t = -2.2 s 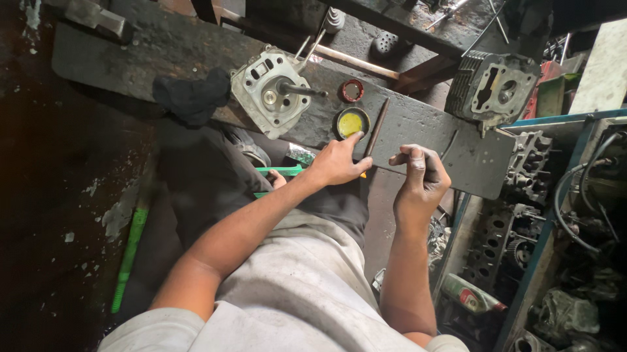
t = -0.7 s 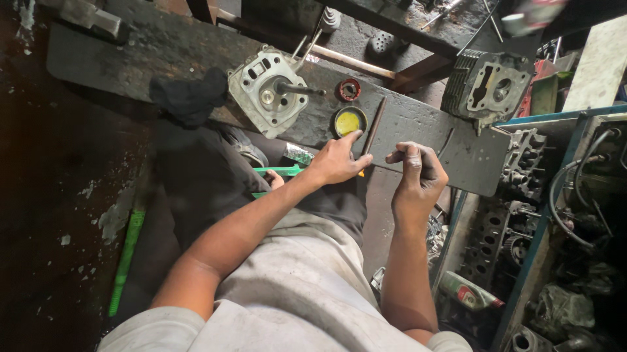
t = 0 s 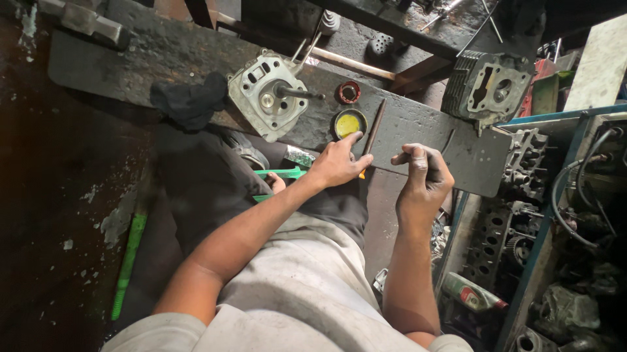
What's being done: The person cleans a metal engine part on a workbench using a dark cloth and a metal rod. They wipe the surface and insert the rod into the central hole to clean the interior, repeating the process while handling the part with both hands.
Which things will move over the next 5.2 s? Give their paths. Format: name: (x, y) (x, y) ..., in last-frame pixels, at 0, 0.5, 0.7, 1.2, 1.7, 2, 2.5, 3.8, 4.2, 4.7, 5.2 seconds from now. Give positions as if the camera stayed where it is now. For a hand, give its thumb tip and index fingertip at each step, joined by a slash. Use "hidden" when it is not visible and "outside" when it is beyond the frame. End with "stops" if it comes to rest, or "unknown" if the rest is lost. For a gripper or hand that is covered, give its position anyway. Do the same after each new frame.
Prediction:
dark valve lapping rod: (300, 94) (300, 94) (298, 87) (287, 81) (292, 75) (309, 72) (314, 71) (296, 79) (290, 84) stops
dark cloth: (189, 101) (189, 101) (189, 101) (189, 101) (189, 101) (189, 101) (189, 101) (176, 85) (177, 86) (176, 88) (126, 101)
left hand: (370, 159)/(358, 131) (301, 151)/(306, 117) (253, 127)/(258, 84) (269, 112)/(258, 78) (262, 115)/(259, 73) (262, 117)/(260, 74) (256, 114)/(265, 73) (213, 93)/(201, 66) (209, 89)/(196, 78) (201, 87)/(192, 83) (319, 105)/(294, 31)
right hand: (419, 149)/(406, 150) (367, 111)/(367, 98) (307, 96)/(308, 83) (296, 75)/(294, 75) (294, 69)/(300, 62) (333, 59)/(330, 47) (337, 60)/(333, 46) (285, 78)/(302, 72) (264, 78)/(288, 58) (295, 42)/(295, 84) (336, 24)/outside

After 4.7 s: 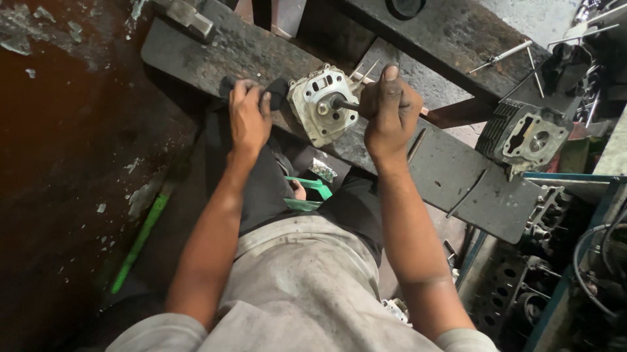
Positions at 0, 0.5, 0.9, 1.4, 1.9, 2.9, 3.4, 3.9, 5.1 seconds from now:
dark valve lapping rod: (357, 108) (355, 106) (361, 108) (356, 108) (366, 114) (352, 108) (353, 106) (338, 104) (356, 105)
left hand: (270, 95)/(263, 90) (404, 132)/(394, 65) (419, 170)/(406, 89) (419, 143)/(404, 66) (379, 189)/(356, 131) (381, 128)/(368, 75) (424, 136)/(400, 57) (412, 90)/(396, 36) (324, 124)/(308, 97)
right hand: (395, 74)/(377, 109) (431, 65)/(408, 25) (454, 62)/(455, 28) (420, 90)/(424, 47) (489, 53)/(459, 17) (443, 55)/(401, 49) (417, 68)/(421, 42) (397, 94)/(396, 66) (430, 55)/(404, 85)

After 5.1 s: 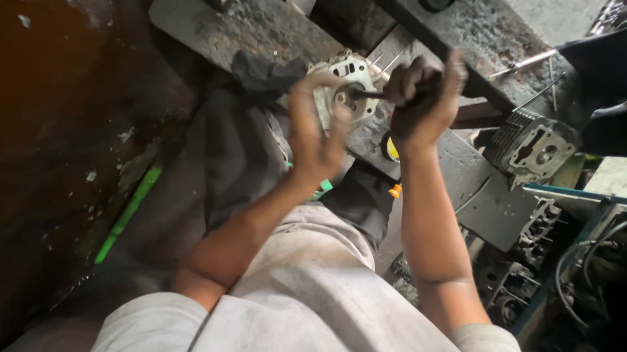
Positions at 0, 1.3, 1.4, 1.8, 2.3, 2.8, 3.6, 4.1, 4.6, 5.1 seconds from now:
dark valve lapping rod: (377, 96) (377, 103) (381, 99) (371, 93) hidden hidden (378, 100) (387, 105) (380, 98) (377, 95)
left hand: (344, 112)/(330, 80) (328, 134)/(316, 104) (306, 112)/(298, 88) (449, 112)/(445, 33) (455, 90)/(458, 13) (438, 72)/(429, 9) (312, 123)/(300, 100) (378, 139)/(366, 88) (434, 173)/(434, 90) (441, 144)/(434, 59)
right hand: (468, 53)/(432, 81) (498, 81)/(435, 109) (499, 74)/(446, 114) (454, 82)/(428, 65) (419, 109)/(407, 81) (399, 117)/(388, 91) (454, 69)/(417, 109) (483, 56)/(436, 60) (465, 55)/(478, 25) (456, 65)/(472, 35)

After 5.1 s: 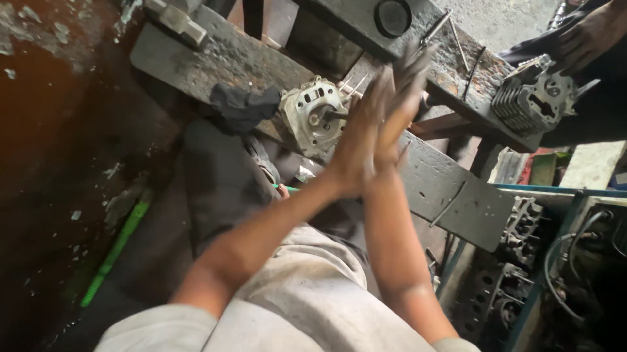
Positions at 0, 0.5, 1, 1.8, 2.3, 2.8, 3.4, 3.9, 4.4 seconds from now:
dark valve lapping rod: (344, 116) (356, 123) (356, 119) (347, 117) (347, 118) (347, 117) (345, 119) (341, 119) (337, 119)
left hand: (402, 154)/(383, 81) (381, 215)/(368, 155) (282, 133)/(267, 116) (284, 127)/(273, 113) (280, 119)/(269, 103) (279, 120)/(269, 104) (277, 110)/(269, 94) (365, 147)/(359, 90) (407, 141)/(383, 60)
right hand: (412, 82)/(422, 54) (457, 61)/(433, 30) (430, 85)/(410, 119) (393, 88)/(381, 111) (400, 92)/(384, 117) (404, 92)/(384, 119) (404, 99)/(386, 122) (427, 81)/(390, 77) (411, 94)/(406, 64)

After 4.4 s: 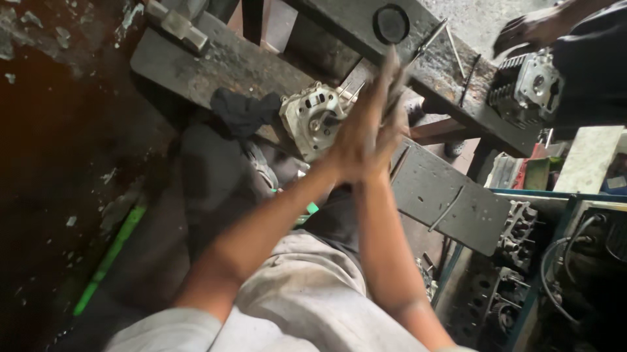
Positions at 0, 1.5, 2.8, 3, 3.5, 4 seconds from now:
dark valve lapping rod: (339, 122) (354, 126) (355, 127) (352, 128) (344, 123) (354, 124)
left hand: (410, 145)/(387, 65) (285, 126)/(273, 110) (290, 128)/(281, 115) (299, 133)/(288, 116) (398, 148)/(383, 79) (409, 193)/(393, 113)
right hand: (413, 99)/(407, 69) (420, 108)/(401, 133) (419, 119)/(397, 130) (413, 114)/(391, 125) (412, 104)/(406, 76) (432, 77)/(439, 43)

